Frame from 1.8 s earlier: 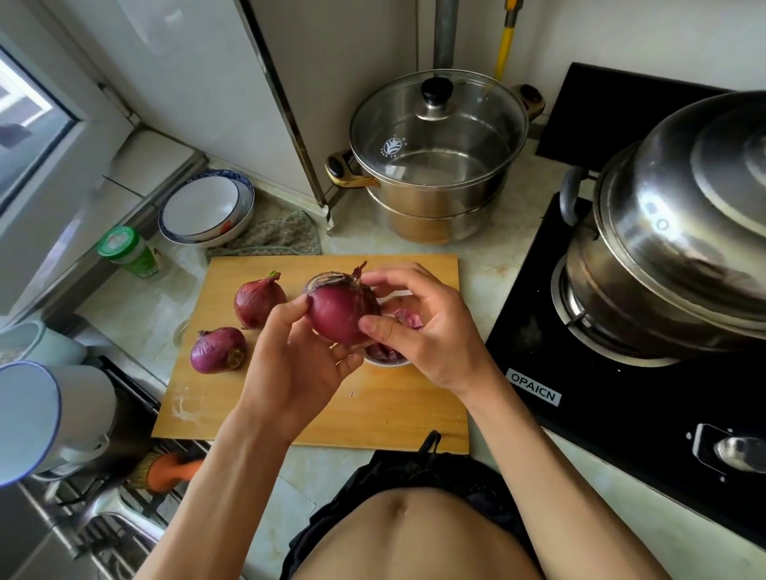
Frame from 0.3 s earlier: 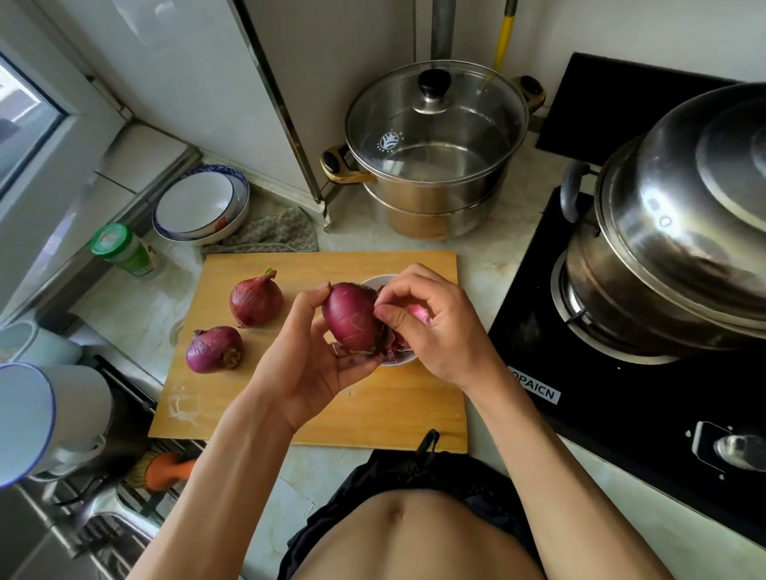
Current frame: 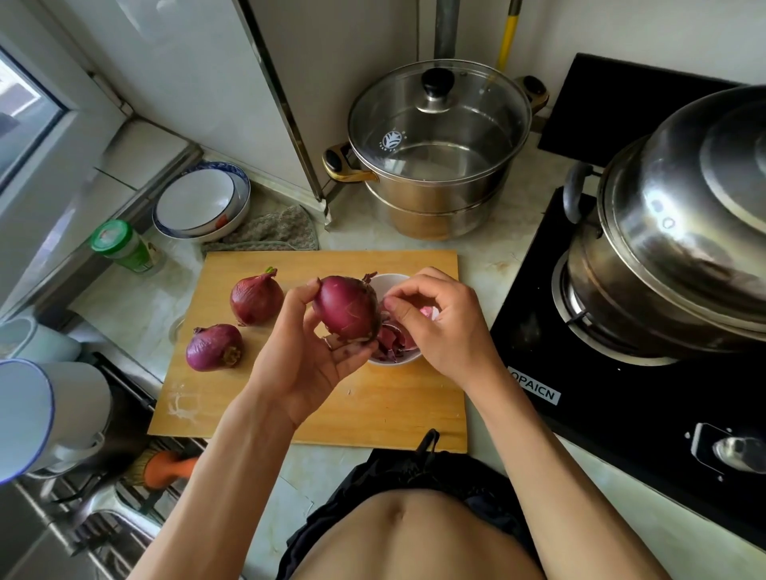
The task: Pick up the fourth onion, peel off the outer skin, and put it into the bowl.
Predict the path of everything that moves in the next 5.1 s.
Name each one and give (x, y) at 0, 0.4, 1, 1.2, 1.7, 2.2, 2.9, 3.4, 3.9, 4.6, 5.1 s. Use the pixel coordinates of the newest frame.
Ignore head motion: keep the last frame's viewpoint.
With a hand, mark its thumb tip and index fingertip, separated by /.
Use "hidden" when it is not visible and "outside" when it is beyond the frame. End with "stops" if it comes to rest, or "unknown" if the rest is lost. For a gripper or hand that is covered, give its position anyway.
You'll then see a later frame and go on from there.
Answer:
large red onion: (346, 307) (346, 313) (348, 309) (351, 309) (359, 313) (359, 306) (360, 313) (355, 306) (333, 306) (339, 317) (342, 324)
left hand: (328, 282)/(360, 297) (330, 289)/(346, 299) (336, 283)/(353, 294) (341, 285)/(352, 288) (342, 282)/(370, 304) (343, 278)/(370, 294) (347, 281)/(373, 303) (342, 281)/(368, 295) (309, 288)/(351, 290) (322, 284)/(374, 326) (330, 281)/(377, 329)
right hand: (389, 298)/(388, 301) (392, 302)/(387, 300) (378, 309)/(375, 300) (376, 318)/(375, 294) (369, 322)/(377, 297) (371, 316)/(378, 288) (369, 323)/(377, 296) (374, 313)/(382, 305) (391, 305)/(394, 302) (368, 327)/(370, 287) (362, 335)/(349, 290)

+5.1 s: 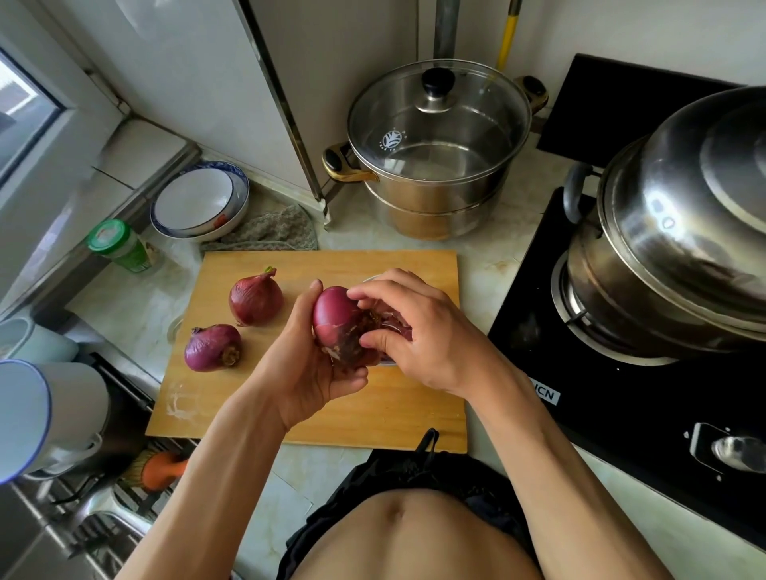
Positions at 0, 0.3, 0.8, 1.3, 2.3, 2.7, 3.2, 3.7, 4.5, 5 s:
large red onion: (342, 324) (344, 328) (345, 319) (355, 308) (350, 315) (352, 315) (352, 319) (356, 311) (357, 317) (358, 310)
left hand: (331, 280)/(377, 329) (335, 284)/(384, 334) (337, 274)/(385, 324) (344, 274)/(383, 313) (338, 289)/(358, 318) (338, 284)/(370, 322) (343, 286)/(374, 331) (349, 277)/(378, 318) (350, 285)/(379, 324) (347, 287)/(366, 300)
right hand: (362, 335)/(350, 290) (362, 341)/(356, 305) (367, 334)/(366, 304) (378, 310)/(379, 298) (395, 307)/(391, 297) (361, 325)/(368, 286) (364, 324)/(366, 292) (369, 314)/(373, 280) (371, 327)/(382, 309) (365, 319)/(381, 283)

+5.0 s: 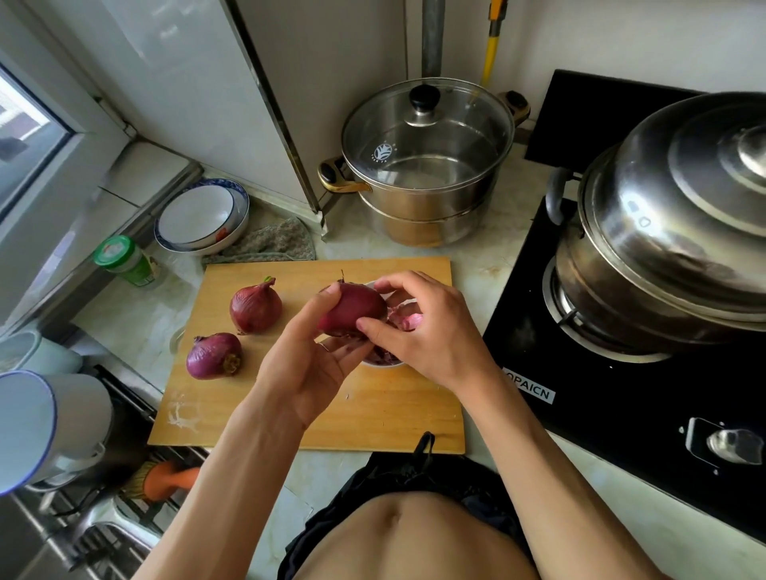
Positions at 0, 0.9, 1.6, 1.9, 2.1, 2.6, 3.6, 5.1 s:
large red onion: (352, 311) (362, 305) (352, 312) (351, 318) (351, 321) (351, 318) (353, 316) (283, 408)
left hand: (341, 289)/(361, 303) (348, 297)/(375, 312) (349, 299)/(365, 307) (348, 301)/(363, 311) (347, 305)/(362, 316) (344, 303)/(360, 311) (344, 301)/(360, 311) (266, 402)/(291, 398)
right hand: (359, 319)/(374, 285) (375, 306)/(380, 270) (368, 307)/(382, 289) (365, 313)/(381, 295) (363, 321)/(381, 300) (378, 311)/(382, 291) (395, 299)/(397, 307) (385, 408)/(386, 393)

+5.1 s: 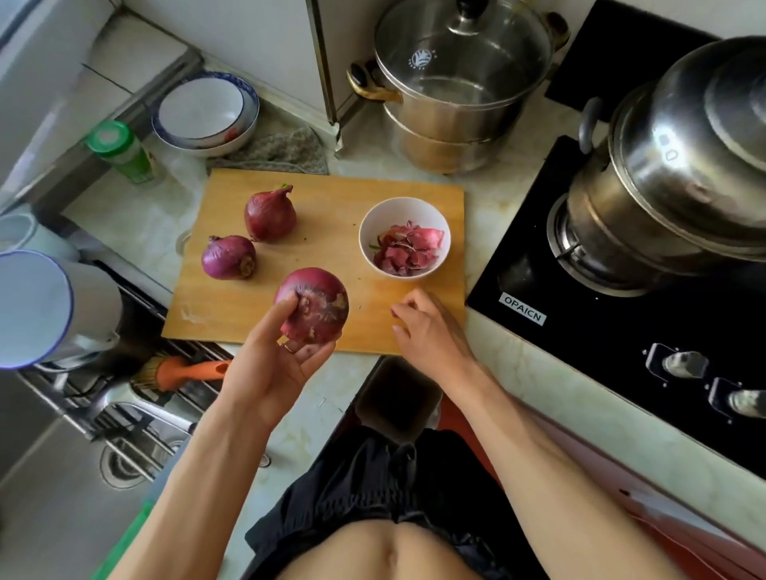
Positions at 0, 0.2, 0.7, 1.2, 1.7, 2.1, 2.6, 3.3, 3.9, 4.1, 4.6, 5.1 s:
large red onion: (312, 306) (309, 325) (311, 345) (316, 342) (330, 270) (356, 242) (377, 207) (395, 186) (398, 185) (400, 183) (395, 185) (393, 204)
left hand: (301, 297)/(317, 300) (297, 318)/(315, 317) (298, 341)/(318, 338) (301, 336)/(324, 336) (314, 262)/(342, 271) (340, 240)/(367, 241) (357, 189)/(380, 204) (370, 139)/(427, 172) (390, 134)/(429, 177) (391, 134)/(433, 176) (385, 137)/(428, 183) (385, 158)/(420, 202)
right hand: (396, 322)/(396, 310) (398, 341)/(400, 329) (406, 366)/(406, 350) (404, 293)/(405, 282) (414, 231)/(433, 254) (388, 212)/(384, 221) (387, 236)/(392, 183) (407, 207)/(409, 129) (402, 206)/(401, 157) (404, 205)/(405, 160) (407, 194)/(409, 139) (401, 212)/(402, 181)

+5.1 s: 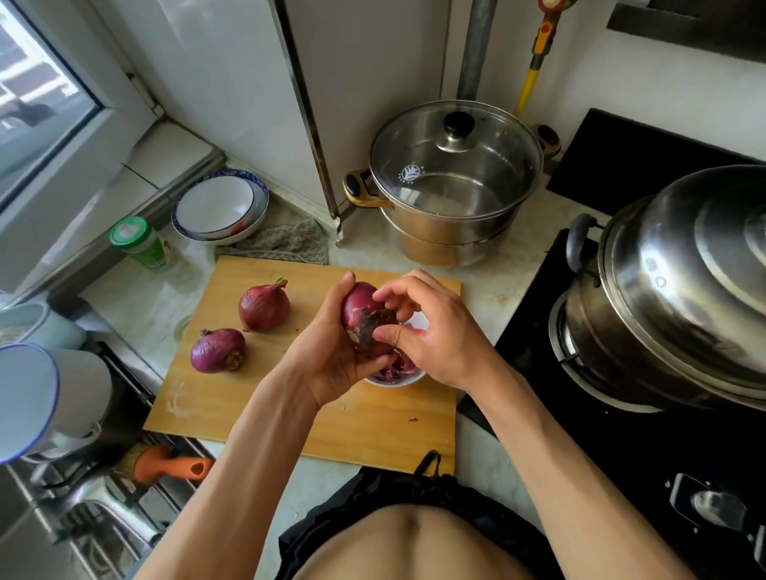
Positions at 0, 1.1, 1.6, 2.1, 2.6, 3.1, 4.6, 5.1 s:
large red onion: (369, 317) (362, 326) (357, 324) (347, 330) (343, 346) (328, 401) (320, 472) (321, 470)
left hand: (361, 273)/(398, 313) (356, 286)/(384, 318) (344, 283)/(373, 312) (338, 292)/(357, 316) (330, 310)/(355, 329) (315, 366)/(342, 385) (305, 440)/(336, 447) (305, 438)/(336, 447)
right hand: (374, 328)/(377, 297) (384, 319)/(378, 305) (394, 321)/(385, 310) (406, 329)/(394, 325) (421, 362)/(419, 358) (413, 435)/(409, 416) (393, 476)/(415, 434) (397, 477)/(413, 441)

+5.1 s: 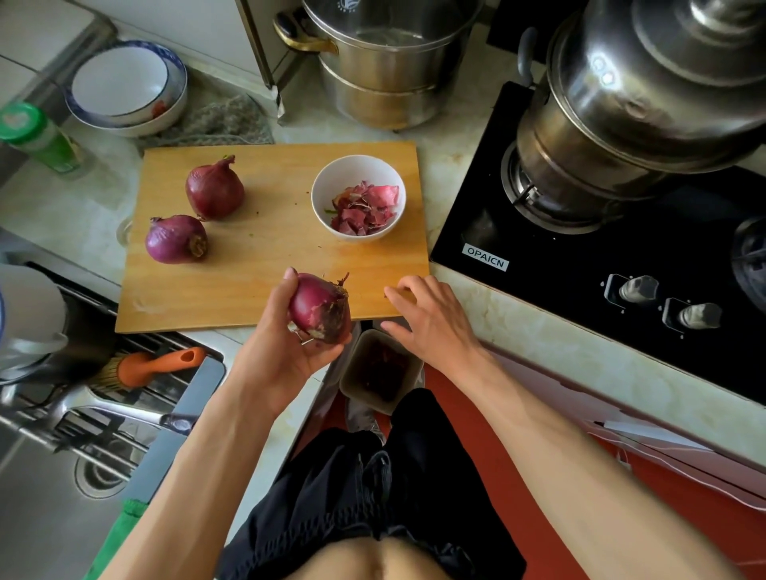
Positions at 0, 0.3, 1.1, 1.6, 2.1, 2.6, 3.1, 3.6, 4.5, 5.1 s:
large red onion: (320, 307) (316, 312) (305, 293) (303, 218) (324, 175) (344, 160) (343, 158) (342, 151) (335, 172) (325, 164)
left hand: (300, 271)/(328, 295) (298, 276)/(326, 300) (278, 255)/(324, 281) (271, 178)/(327, 209) (295, 132)/(350, 167) (320, 118)/(362, 153) (323, 113)/(357, 157) (330, 109)/(357, 145) (332, 130)/(350, 165) (319, 120)/(342, 163)
right hand: (387, 321)/(397, 288) (383, 316)/(396, 299) (377, 240)/(378, 244) (365, 179)/(386, 205) (360, 144)/(358, 145) (355, 164)/(352, 128) (353, 163)/(352, 116) (357, 158)/(350, 100) (346, 184)/(336, 141) (342, 165)/(344, 144)

